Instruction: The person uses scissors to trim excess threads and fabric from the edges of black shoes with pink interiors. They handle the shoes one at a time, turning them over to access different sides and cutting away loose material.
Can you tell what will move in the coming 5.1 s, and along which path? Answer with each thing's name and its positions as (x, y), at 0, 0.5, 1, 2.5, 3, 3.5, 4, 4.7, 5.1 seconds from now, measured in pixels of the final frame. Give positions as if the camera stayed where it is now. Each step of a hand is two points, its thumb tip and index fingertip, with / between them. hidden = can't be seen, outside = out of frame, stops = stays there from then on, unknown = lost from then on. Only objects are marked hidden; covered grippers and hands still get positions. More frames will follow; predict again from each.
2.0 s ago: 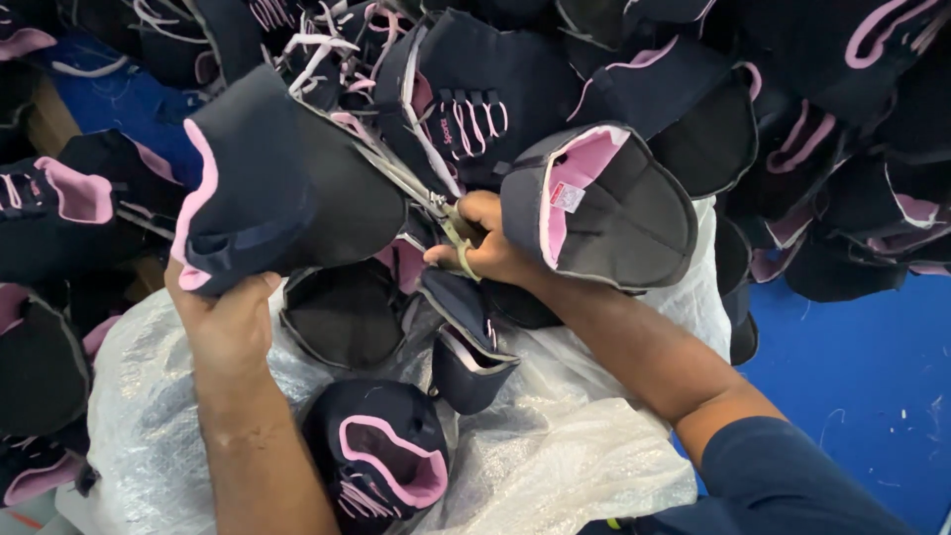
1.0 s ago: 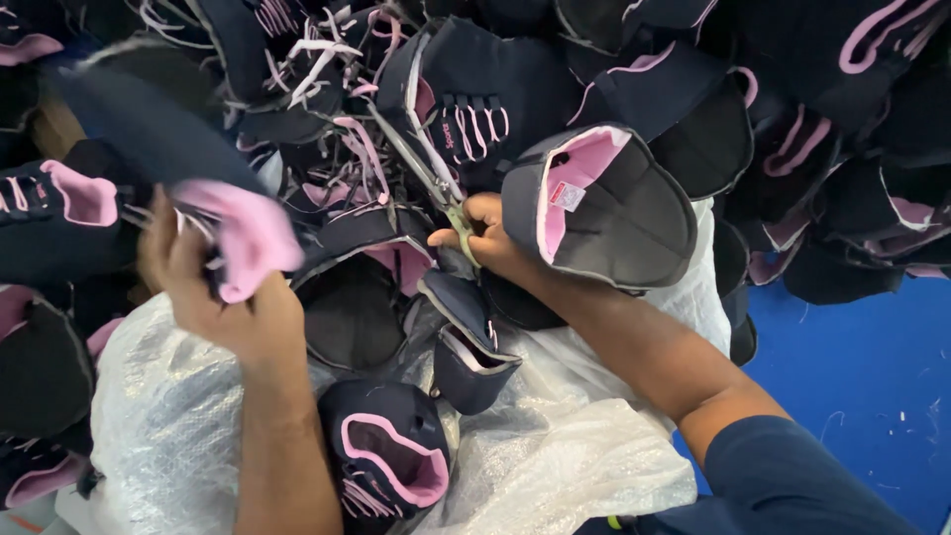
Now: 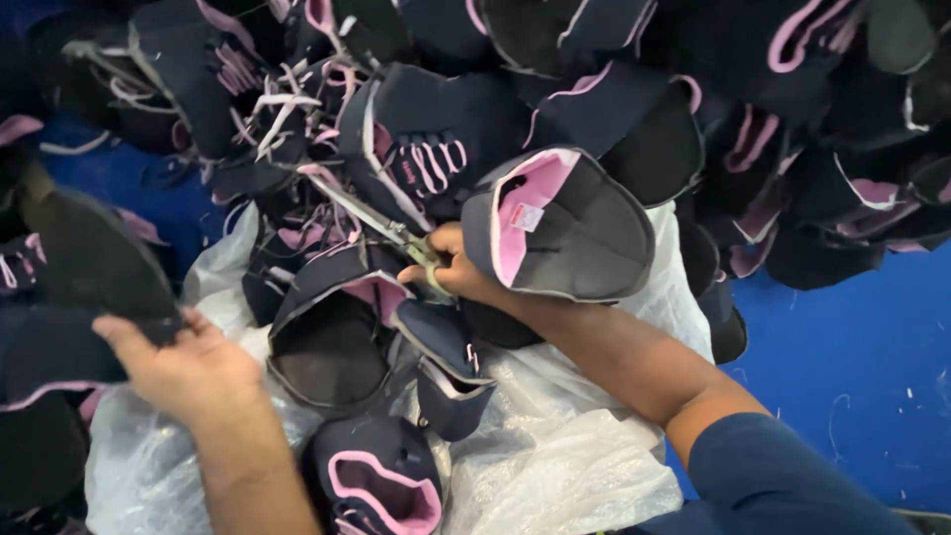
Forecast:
metal scissors with yellowish handles: (401, 238) (398, 233) (379, 218) (432, 216) (412, 240) (408, 264) (394, 265) (398, 276) (388, 268)
black shoe upper with pink lining and white label: (556, 226) (556, 226) (563, 210) (396, 310) (431, 340) (333, 348) (347, 339) (333, 341) (308, 292)
left hand: (103, 327)/(106, 307) (570, 368)/(611, 296) (491, 263)/(506, 238) (304, 265)/(291, 233) (396, 325)/(394, 276) (272, 290)/(279, 275) (283, 294)/(288, 268) (325, 301)/(346, 273) (258, 268)/(278, 269)
right hand: (400, 283)/(433, 264) (418, 278)/(409, 261) (497, 247)/(470, 183) (435, 283)/(412, 276) (416, 285)/(416, 284) (428, 293)/(441, 259) (435, 277)/(431, 256) (419, 304)/(441, 285) (430, 297)/(433, 279)

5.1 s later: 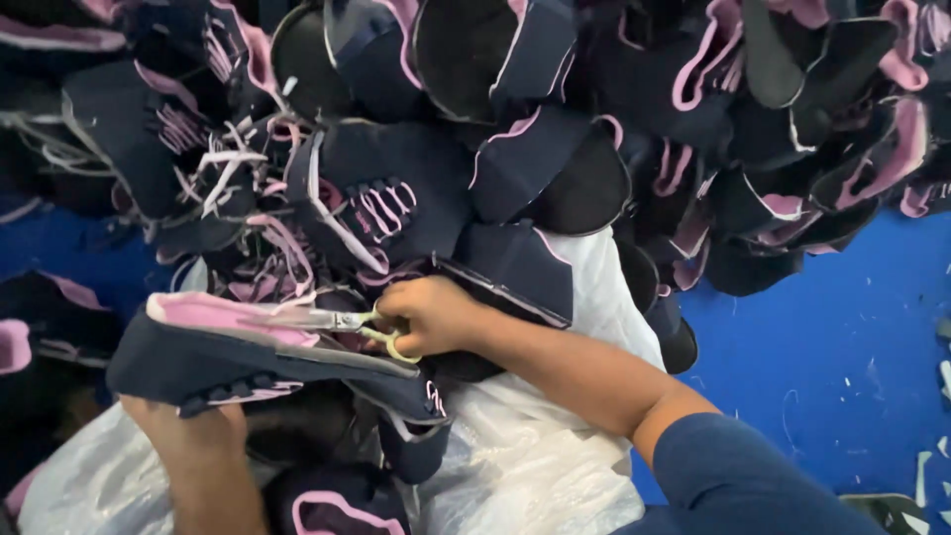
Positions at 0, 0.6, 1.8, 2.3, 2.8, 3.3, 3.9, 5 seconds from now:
metal scissors with yellowish handles: (345, 321) (350, 321) (375, 333) (366, 325) (357, 320) (357, 332) (366, 320) (362, 324)
black shoe upper with pink lining and white label: (260, 354) (263, 355) (312, 389) (308, 395) (301, 376) (267, 385) (322, 373) (144, 356)
left hand: (207, 336)/(228, 335) (178, 340)/(204, 321) (239, 334)/(261, 316) (269, 322)/(276, 304) (278, 320)/(279, 290) (263, 330)/(248, 310) (304, 332)/(292, 309) (260, 321)/(298, 300)
right hand: (389, 345)/(391, 327) (389, 352)/(386, 333) (381, 358)/(397, 340) (371, 357)/(384, 338) (363, 366)/(383, 339) (366, 359)/(387, 343) (371, 357)/(378, 342) (365, 362)/(394, 351)

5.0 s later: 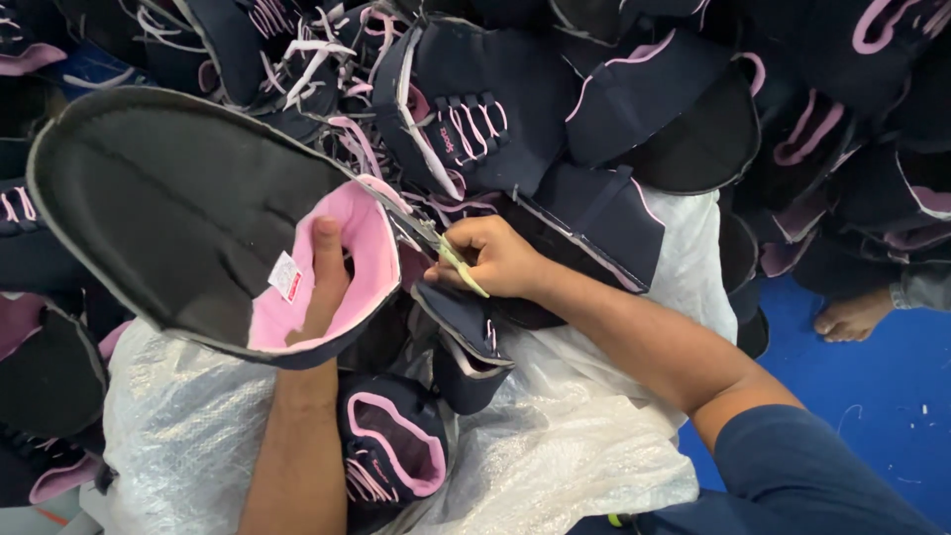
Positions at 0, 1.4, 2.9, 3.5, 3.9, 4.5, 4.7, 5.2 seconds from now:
metal scissors with yellowish handles: (432, 241) (436, 211) (454, 195) (464, 187) (466, 184) (463, 201) (475, 169) (477, 156)
black shoe upper with pink lining and white label: (223, 230) (240, 216) (362, 225) (361, 233) (324, 232) (191, 232) (349, 284) (343, 190)
left hand: (336, 217)/(372, 203) (359, 229)/(370, 210) (412, 260)/(414, 244) (410, 285)/(410, 279) (396, 293)/(394, 274) (361, 284)/(349, 243) (350, 284)/(340, 240) (303, 244)/(314, 181)
right hand: (430, 279)/(461, 275) (427, 259)/(469, 226) (450, 234)/(486, 222) (454, 230)/(492, 220) (448, 229)/(494, 218) (451, 240)/(482, 227) (464, 231)/(478, 229) (456, 199)/(462, 212)

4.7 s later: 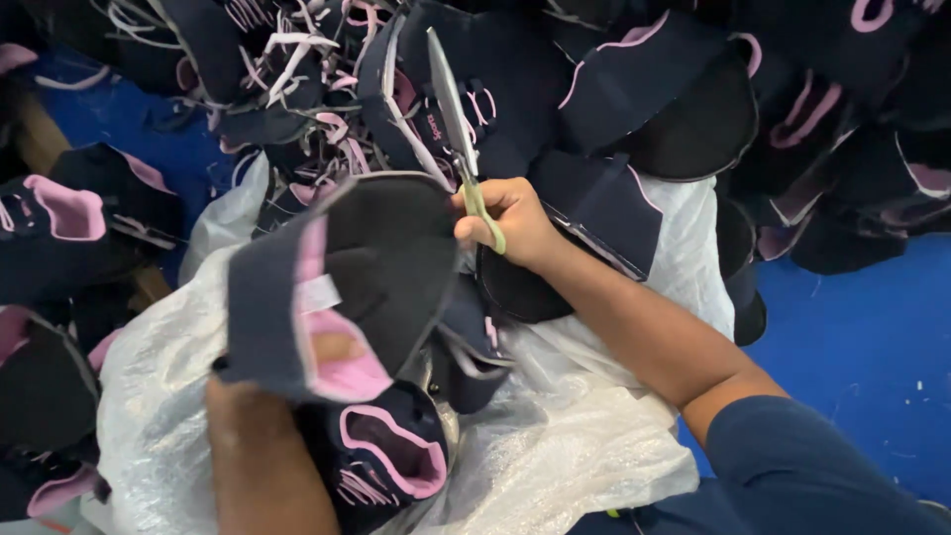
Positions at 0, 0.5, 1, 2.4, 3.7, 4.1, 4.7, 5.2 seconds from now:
metal scissors with yellowish handles: (465, 166) (467, 152) (443, 169) (431, 189) (435, 177) (430, 183) (426, 191) (445, 187)
black shoe upper with pink lining and white label: (339, 285) (331, 190) (273, 163) (234, 192) (275, 201) (252, 186) (237, 196) (187, 184)
left hand: (341, 285)/(329, 240) (290, 247)/(300, 182) (342, 218)/(347, 207) (319, 218)/(313, 194) (363, 221)/(366, 201) (350, 222)/(352, 205) (331, 238)/(319, 218) (306, 239)/(297, 225)
right hand: (455, 230)/(470, 227) (447, 197)/(453, 210) (434, 220)/(445, 225) (418, 239)/(463, 225) (438, 244)/(446, 243) (428, 236)/(448, 243) (417, 251)/(470, 225) (426, 248)/(474, 221)

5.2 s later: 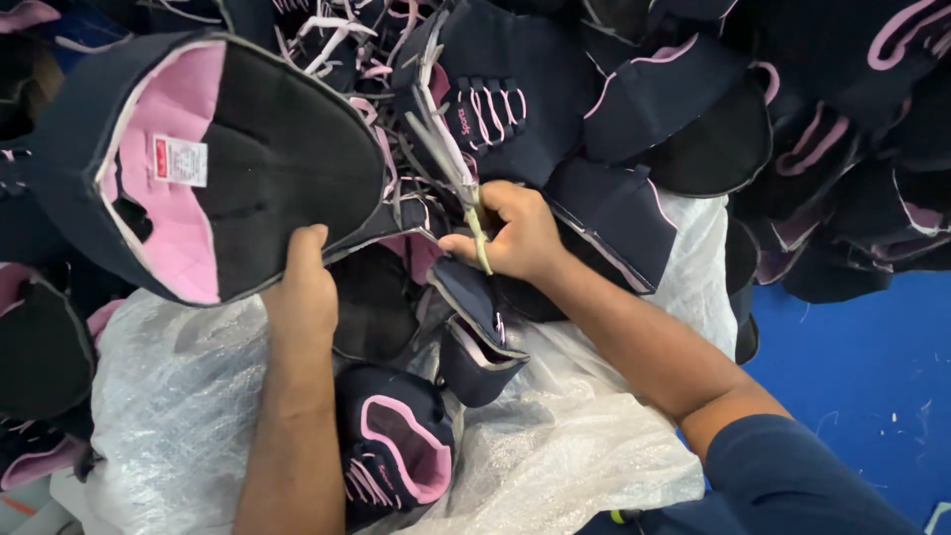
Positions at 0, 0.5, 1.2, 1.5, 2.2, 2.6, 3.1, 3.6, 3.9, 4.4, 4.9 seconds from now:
metal scissors with yellowish handles: (465, 190) (445, 192) (456, 184) (445, 198) (440, 200) (437, 199) (436, 199) (437, 195) (442, 192) (453, 189) (449, 189)
black shoe upper with pink lining and white label: (208, 166) (235, 166) (261, 151) (188, 154) (254, 157) (191, 151) (239, 156) (230, 159) (269, 157) (308, 168) (291, 163)
left hand: (322, 231)/(313, 216) (322, 234)/(313, 213) (331, 239)/(333, 235) (281, 236)/(273, 228) (315, 243)/(311, 224) (277, 238)/(263, 215) (299, 242)/(293, 224) (293, 236)/(286, 215) (319, 244)/(318, 229) (342, 257)/(342, 240) (323, 253)/(321, 229)
right hand: (441, 249)/(490, 226) (433, 243)/(479, 224) (445, 249)/(469, 230) (440, 259)/(470, 235) (434, 255)/(479, 233) (431, 253)/(472, 233) (430, 253)/(476, 232) (429, 248)/(470, 230) (431, 246)/(475, 232) stops

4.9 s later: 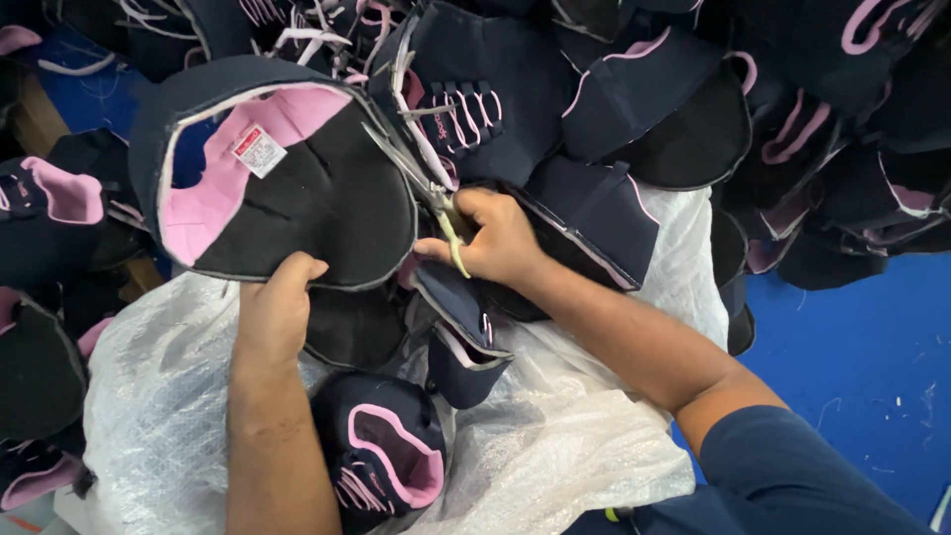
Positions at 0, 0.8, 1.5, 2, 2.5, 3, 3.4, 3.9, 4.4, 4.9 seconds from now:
metal scissors with yellowish handles: (434, 193) (443, 182) (428, 192) (436, 187) (430, 188) (433, 189) (435, 187) (446, 170) (459, 91) (484, 139)
black shoe upper with pink lining and white label: (275, 175) (317, 185) (230, 178) (96, 281) hidden hidden hidden hidden hidden hidden
black shoe upper with pink collar and laces: (45, 220) (45, 220) (45, 220) (45, 220) (45, 220) (45, 220) outside (186, 120) (388, 182) (389, 183)
left hand: (312, 262)/(309, 239) (339, 269)/(338, 246) (336, 233)/(342, 219) (152, 256)/(154, 220) (618, 290)/(654, 238) (21, 214)/outside (34, 216)/outside (215, 204)/(193, 208) (336, 218)/(330, 221) (329, 223)/(336, 224)
right hand: (422, 248)/(465, 228) (436, 231)/(453, 225) (420, 246)/(461, 233) (429, 237)/(461, 230) (451, 221)/(448, 225) (427, 232)/(456, 225) (430, 232)/(457, 225) (441, 220)/(454, 225) (502, 205)/(472, 230) (469, 203)/(457, 212)

